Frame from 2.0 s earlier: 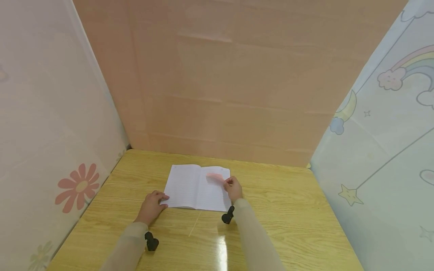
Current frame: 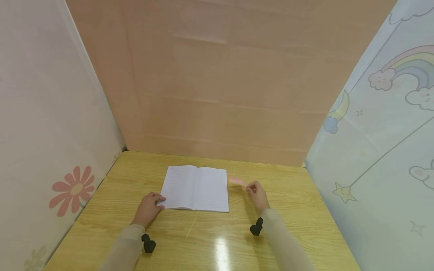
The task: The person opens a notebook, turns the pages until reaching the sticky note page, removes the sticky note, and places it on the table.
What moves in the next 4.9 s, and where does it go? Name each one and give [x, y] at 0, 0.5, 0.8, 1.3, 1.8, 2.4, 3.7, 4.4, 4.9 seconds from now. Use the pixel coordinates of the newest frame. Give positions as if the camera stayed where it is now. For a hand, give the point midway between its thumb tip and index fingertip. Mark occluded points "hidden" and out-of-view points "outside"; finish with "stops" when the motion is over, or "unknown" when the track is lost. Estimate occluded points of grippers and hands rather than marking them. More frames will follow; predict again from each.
pink sticky note: [237, 181] [241, 186] [242, 188] [241, 191] stops
right hand: [251, 190] [255, 194] [255, 196] [253, 199] [253, 199] [253, 196] [230, 202] [229, 209] [229, 210]

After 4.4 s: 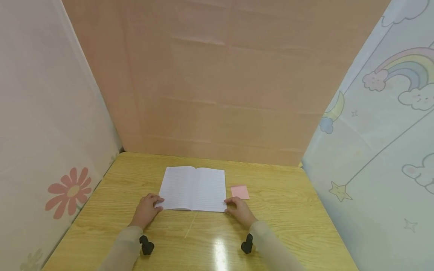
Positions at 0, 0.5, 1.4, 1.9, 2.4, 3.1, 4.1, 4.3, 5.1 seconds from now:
left hand: [164, 208] [162, 200] [153, 192] [155, 192] [156, 192] [159, 192] [168, 190] [169, 189] [160, 187]

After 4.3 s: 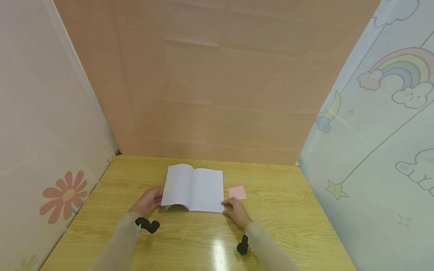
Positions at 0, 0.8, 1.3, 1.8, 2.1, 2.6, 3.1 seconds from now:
notebook with light blue cover: [192, 190] [191, 190] [192, 189] [196, 189] [202, 190] [206, 189] [208, 191]
left hand: [166, 190] [157, 188] [164, 181] [181, 180] [189, 180] [202, 200] [201, 210]

